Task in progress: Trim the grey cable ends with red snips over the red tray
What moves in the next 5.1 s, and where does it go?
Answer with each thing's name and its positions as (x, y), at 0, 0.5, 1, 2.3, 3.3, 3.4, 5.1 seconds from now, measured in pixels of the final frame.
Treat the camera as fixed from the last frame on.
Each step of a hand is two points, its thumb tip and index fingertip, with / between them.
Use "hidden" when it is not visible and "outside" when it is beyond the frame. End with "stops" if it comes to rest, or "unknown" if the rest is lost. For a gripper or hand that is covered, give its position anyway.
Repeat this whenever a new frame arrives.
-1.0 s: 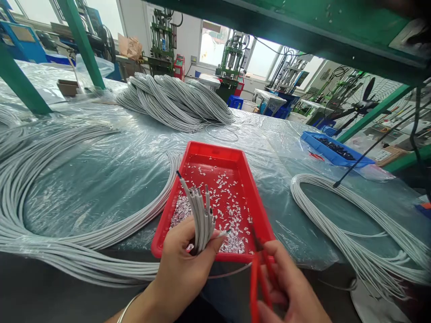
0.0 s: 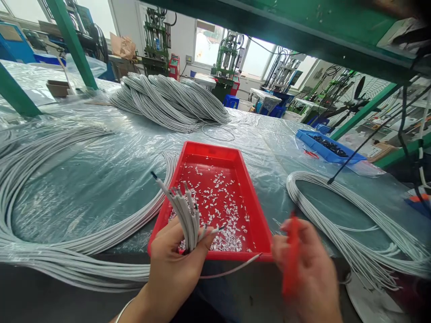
red-handled snips: (292, 251) (253, 226) (255, 227) (248, 248) (251, 248) (254, 242) hidden
bundle of grey cables: (189, 228) (198, 229) (205, 230) (200, 217) (201, 217) (200, 216) (199, 225)
left hand: (211, 230)/(211, 244) (215, 234)/(219, 245) (221, 234)/(223, 248) (222, 223)/(218, 226) (226, 224)/(223, 227) (225, 223)/(222, 226) (221, 231)/(223, 229)
right hand: (253, 248)/(266, 240) (222, 232)/(240, 215) (222, 241)/(239, 217) (249, 268)/(235, 235) (255, 260)/(238, 233) (256, 260)/(240, 230) unknown

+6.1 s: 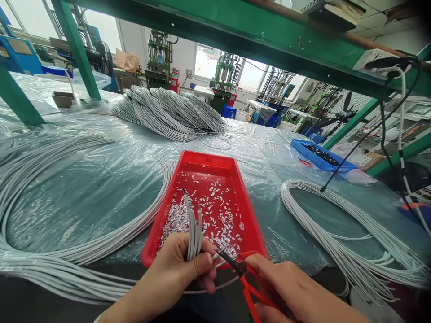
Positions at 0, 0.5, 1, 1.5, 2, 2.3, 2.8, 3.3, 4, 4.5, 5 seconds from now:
red-handled snips: hidden (256, 248) (250, 251) (242, 244) (237, 217) (243, 213) (223, 219) (240, 219) (229, 242) (235, 243) (253, 227)
bundle of grey cables: (194, 240) (201, 248) (197, 242) (200, 237) (194, 222) (189, 224) (193, 222) (191, 222) (190, 219) (192, 220) (188, 222)
left hand: (219, 255)/(216, 264) (226, 261)/(225, 274) (222, 257)/(220, 260) (223, 247)/(217, 254) (220, 235)/(215, 246) (214, 226)/(210, 234) (215, 230)/(210, 245) (213, 225)/(210, 231) (209, 224)/(209, 226) (210, 223)/(210, 224) (203, 220)/(213, 227)

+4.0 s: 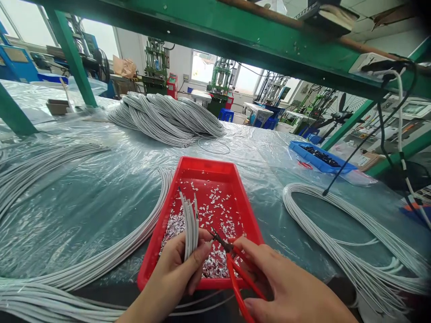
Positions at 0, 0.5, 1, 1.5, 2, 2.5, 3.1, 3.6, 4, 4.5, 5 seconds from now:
red-handled snips: (233, 258) (239, 259) (259, 242) (237, 265) (238, 268) (255, 254) (251, 259) (240, 234) (233, 226) (241, 246) (246, 261)
bundle of grey cables: (191, 235) (192, 236) (189, 241) (187, 242) (186, 243) (182, 246) (189, 251) (189, 236) (191, 234) (188, 237) (186, 245)
left hand: (211, 241)/(211, 241) (212, 239)/(212, 240) (205, 240)/(216, 245) (214, 243)/(205, 246) (214, 249)/(205, 255) (199, 256)/(200, 275) (214, 250)/(216, 269) (212, 234)/(213, 249) (214, 237)/(210, 255) (210, 238)/(209, 252) (212, 248)/(211, 260)
right hand: (246, 308)/(229, 253) (247, 278)/(232, 260) (242, 245)/(249, 254) (243, 298)/(228, 252) (247, 290)/(230, 257) (236, 263)/(228, 246) (214, 254)/(220, 255) (210, 236)/(217, 238) (209, 229)/(218, 242) (210, 248)/(216, 242) (215, 251)/(219, 257)

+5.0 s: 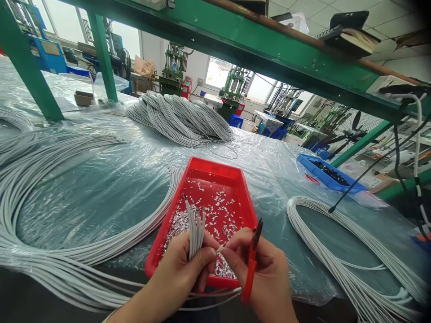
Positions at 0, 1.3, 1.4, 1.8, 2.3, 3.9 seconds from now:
red-handled snips: (252, 260) (241, 248) (247, 241) (245, 247) (243, 249) (259, 248)
bundle of grey cables: (195, 239) (195, 235) (197, 231) (200, 233) (197, 236) (197, 230)
left hand: (220, 244)/(217, 256) (219, 240)/(216, 241) (221, 241)/(214, 242) (223, 245)/(219, 248) (223, 245)/(216, 248) (213, 237)/(212, 233)
right hand: (222, 247)/(225, 253) (218, 243)/(222, 246) (222, 238)/(225, 238) (219, 242)/(225, 240) (219, 243)/(223, 251) (251, 264)/(239, 244)

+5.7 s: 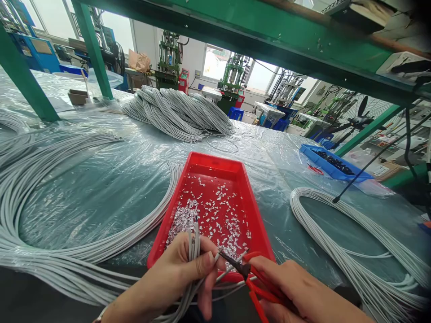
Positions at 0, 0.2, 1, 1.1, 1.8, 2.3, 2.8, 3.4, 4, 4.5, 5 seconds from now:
red-handled snips: (251, 276) (255, 280) (241, 235) (245, 235) (255, 249) (252, 249) (250, 241) (236, 227) (246, 228) (242, 236) (241, 241)
bundle of grey cables: (194, 251) (198, 255) (202, 256) (200, 253) (199, 248) (203, 250) (204, 253) (200, 239) (199, 238) (202, 240) (202, 240)
left hand: (222, 253)/(220, 269) (224, 264)/(221, 281) (234, 266)/(230, 281) (234, 266)/(231, 277) (230, 255)/(216, 261) (232, 259)/(219, 264) (230, 269)/(222, 281) (225, 236)/(217, 257) (225, 239)/(215, 241) (228, 244)/(216, 244) (228, 247)/(217, 249)
right hand: (263, 305)/(241, 280) (265, 304)/(241, 280) (232, 247)/(239, 270) (233, 245)/(236, 262) (222, 257)/(234, 263) (228, 235)/(236, 243) (221, 253)/(226, 265) (212, 237)/(217, 240) (215, 240)/(224, 238) (215, 249)/(220, 251) (214, 245)/(233, 256)

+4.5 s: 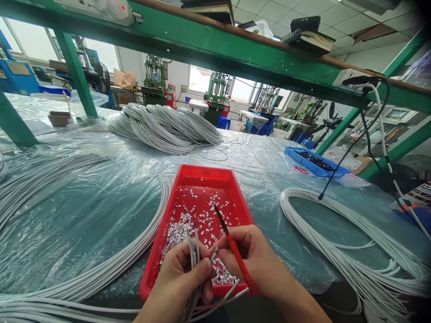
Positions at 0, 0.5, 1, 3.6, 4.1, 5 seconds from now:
red-handled snips: (232, 246) (232, 251) (244, 235) hidden hidden (262, 272)
bundle of grey cables: (195, 256) (195, 255) (185, 250) (194, 265) (191, 263) (196, 268)
left hand: (219, 256)/(209, 257) (220, 259)/(210, 262) (208, 242)/(206, 241) (218, 259)/(218, 273) (218, 260)/(211, 267) (221, 266)/(223, 283)
right hand: (207, 263)/(213, 265) (206, 259)/(225, 268) (232, 247)/(225, 222) unknown

